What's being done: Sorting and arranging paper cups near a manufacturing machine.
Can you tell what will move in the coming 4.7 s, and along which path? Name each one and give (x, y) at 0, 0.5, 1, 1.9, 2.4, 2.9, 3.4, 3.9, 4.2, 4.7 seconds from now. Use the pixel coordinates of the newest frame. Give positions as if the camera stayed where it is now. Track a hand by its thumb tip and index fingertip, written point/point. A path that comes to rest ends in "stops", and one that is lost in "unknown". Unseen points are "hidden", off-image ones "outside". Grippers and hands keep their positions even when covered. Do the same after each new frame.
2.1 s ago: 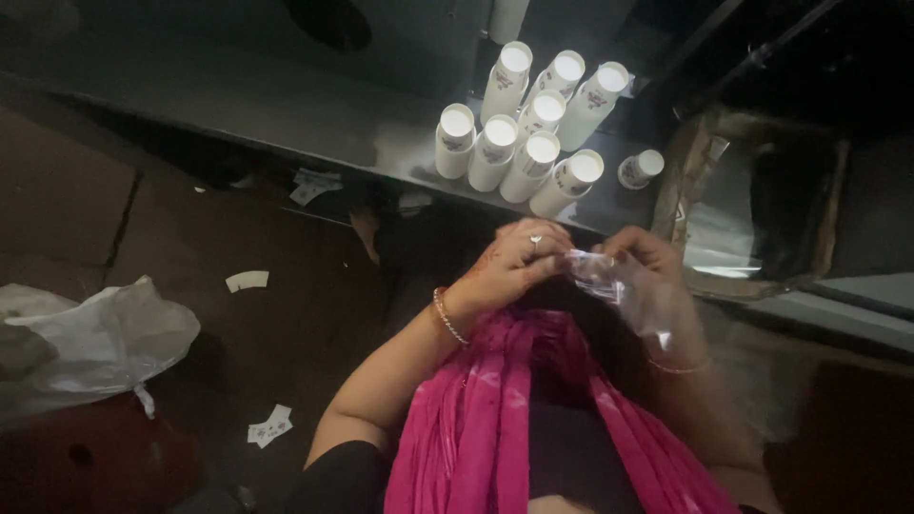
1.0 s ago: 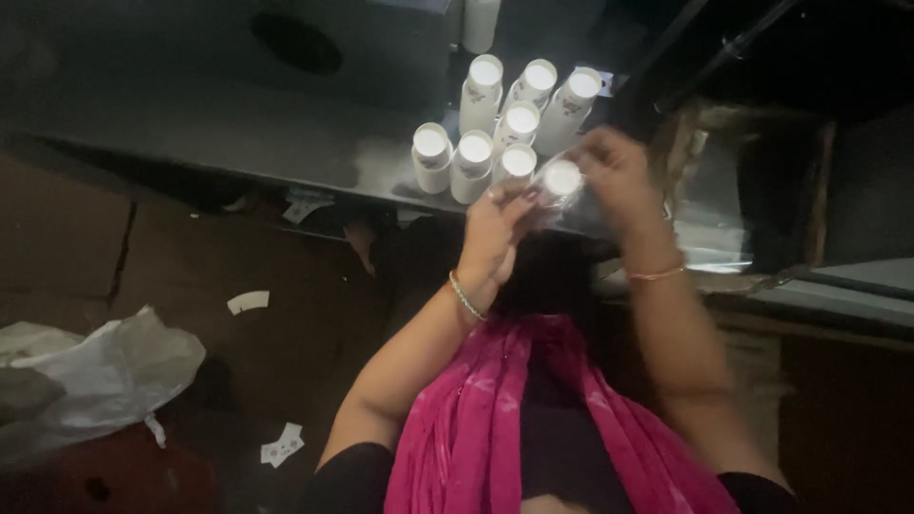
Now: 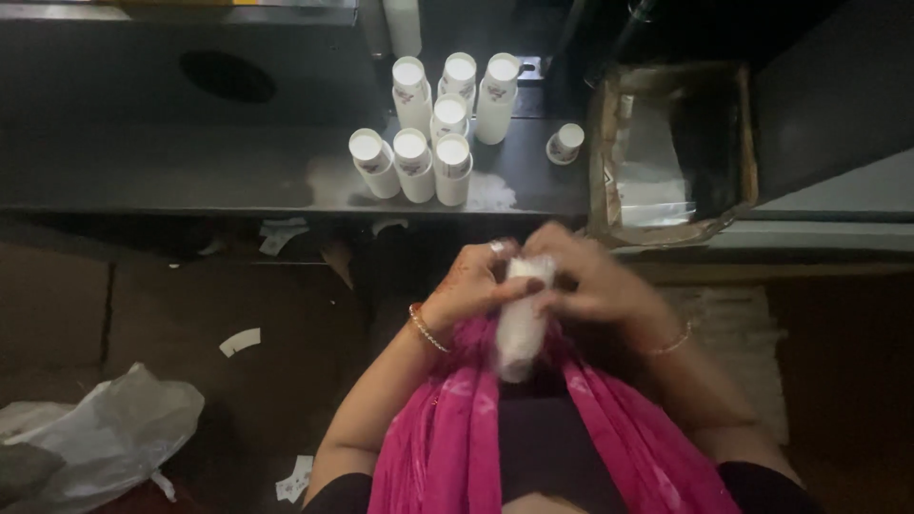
stack of white paper cups: (497, 97) (497, 97) (497, 97) (493, 107) (487, 177) (487, 177) (487, 177) (505, 243) (515, 313) (533, 317)
clear plastic sleeve: hidden hidden (644, 172) (520, 316) (537, 283) (536, 303) (529, 208) (506, 243) (515, 304) (537, 312)
left hand: (536, 287)/(534, 264) (526, 257)/(530, 253) (512, 252)/(519, 248) (519, 281)/(517, 275) (499, 260)/(511, 238) (509, 265)/(506, 274) (483, 216)/(491, 202) (479, 222)/(477, 216) (494, 221)/(496, 211) (542, 288)/(538, 265)
right hand: (538, 291)/(539, 272) (663, 175)/(657, 173) (648, 149)/(652, 140) (501, 108)/(514, 85) (530, 215)/(524, 194) (525, 246)/(527, 254) (514, 160)/(520, 166) (507, 190)/(505, 182) (508, 245)/(500, 239) (565, 314)/(578, 294)

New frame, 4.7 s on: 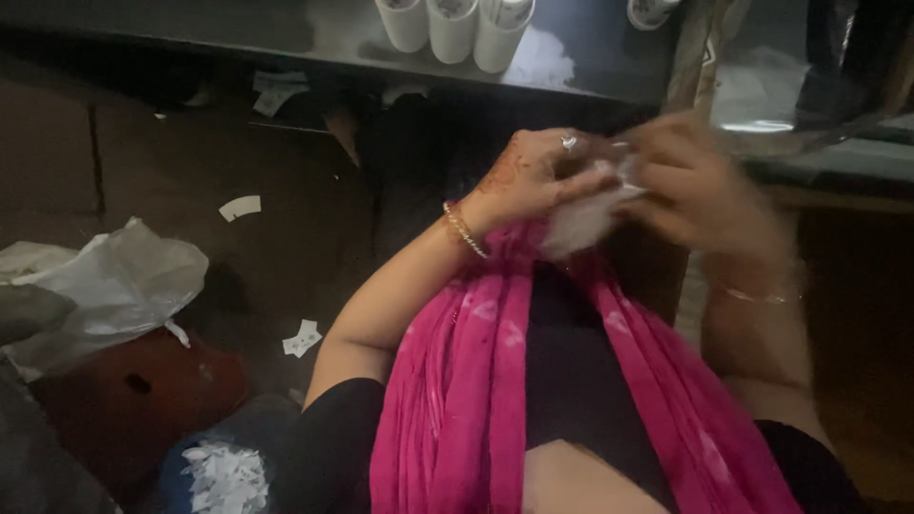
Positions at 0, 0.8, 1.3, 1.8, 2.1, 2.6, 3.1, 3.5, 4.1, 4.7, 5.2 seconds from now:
stack of white paper cups: outside outside outside outside outside (573, 18) (566, 12) (566, 12) (566, 12) (566, 12) (572, 79)
clear plastic sleeve: hidden (750, 75) (590, 167) (584, 155) (561, 134) (581, 182) (577, 157) (582, 187) (577, 192) (611, 155) (576, 78)
left hand: (605, 179)/(603, 150) (553, 141)/(562, 138) (585, 92)/(593, 85) (533, 77)/(546, 60) (535, 94)/(539, 100) (544, 154)/(552, 151) (563, 124)/(576, 94) (563, 130)/(570, 160) (573, 142)/(570, 160) (592, 157)/(597, 146) (523, 93)/(521, 87)
right hand: (625, 215)/(647, 193) (783, 15)/outside (624, 135)/(625, 132) (565, 101)/(566, 101) outside (602, 27)/outside (579, 147)/(576, 122) (612, 146)/(603, 146) (603, 192)/(609, 191) (605, 83)/(611, 93) (580, 55)/(582, 48)

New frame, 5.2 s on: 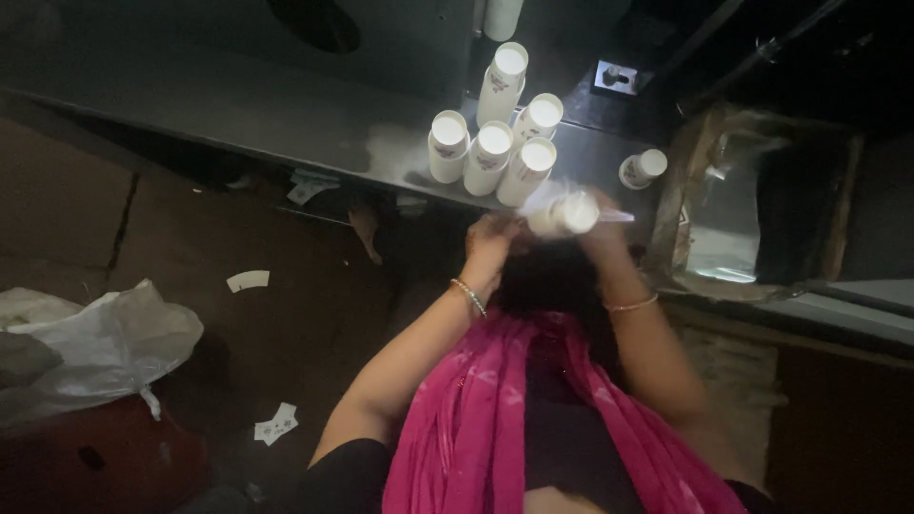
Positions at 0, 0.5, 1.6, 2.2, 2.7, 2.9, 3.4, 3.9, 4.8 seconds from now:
stack of white paper cups: (563, 216) (557, 308) hidden hidden hidden hidden hidden hidden hidden
stack of white paper cups: (536, 123) (536, 123) (536, 123) (536, 123) (536, 123) (544, 115) (567, 189) (572, 183) (572, 183)
clear plastic sleeve: (566, 213) (554, 298) hidden hidden hidden hidden hidden hidden hidden
clear plastic sleeve: hidden hidden (714, 190) (621, 282) (597, 339) (582, 308) (573, 307) (563, 288) (619, 206)
left hand: (522, 220)/(521, 215) (550, 232)/(557, 222) (549, 251)/(551, 251) (591, 243)/(600, 234) (566, 268)/(571, 260) (564, 269)/(570, 262) (561, 278)/(571, 270) (546, 236)/(551, 222) (557, 188)/(564, 182)
right hand: (569, 196)/(571, 191) (578, 249)/(570, 237) (733, 162)/(738, 133) (648, 288)/(616, 273) (610, 199)/(599, 191) (564, 125)/(566, 110) (592, 199)/(608, 183) (596, 271)/(587, 269) (597, 147)/(594, 146)

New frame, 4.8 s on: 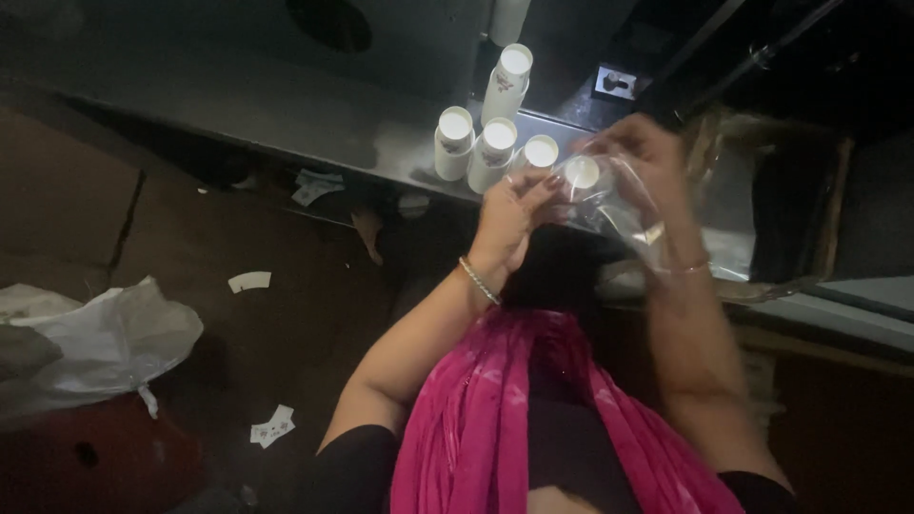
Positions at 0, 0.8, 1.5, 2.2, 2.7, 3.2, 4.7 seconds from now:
stack of white paper cups: (574, 186) (576, 299) (590, 308) hidden hidden hidden hidden
stack of white paper cups: (533, 160) (533, 160) (533, 160) (545, 118) (563, 101) stops
clear plastic sleeve: (614, 207) (574, 289) (603, 289) hidden hidden hidden hidden
left hand: (554, 187)/(562, 183) (559, 226)/(564, 216) (609, 310)/(628, 248) (558, 174)/(552, 174) (573, 156)/(572, 158) (575, 148)/(575, 150) (544, 205)/(530, 171)
right hand: (594, 149)/(591, 148) (587, 225)/(592, 218) (682, 209)/(687, 206) outside unknown

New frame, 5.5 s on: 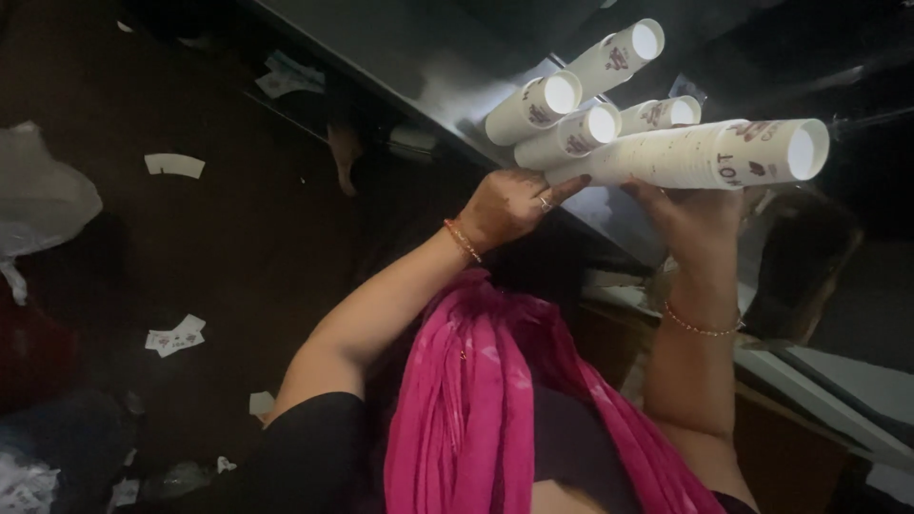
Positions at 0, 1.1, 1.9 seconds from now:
tall stack of white paper cups: (693, 157) (635, 194) (659, 174)
left hand: (556, 189)/(590, 171) (553, 205)/(576, 189) (579, 201)/(619, 182)
right hand: (623, 178)/(654, 141) (590, 216)/(614, 185) (643, 185)/(680, 156)

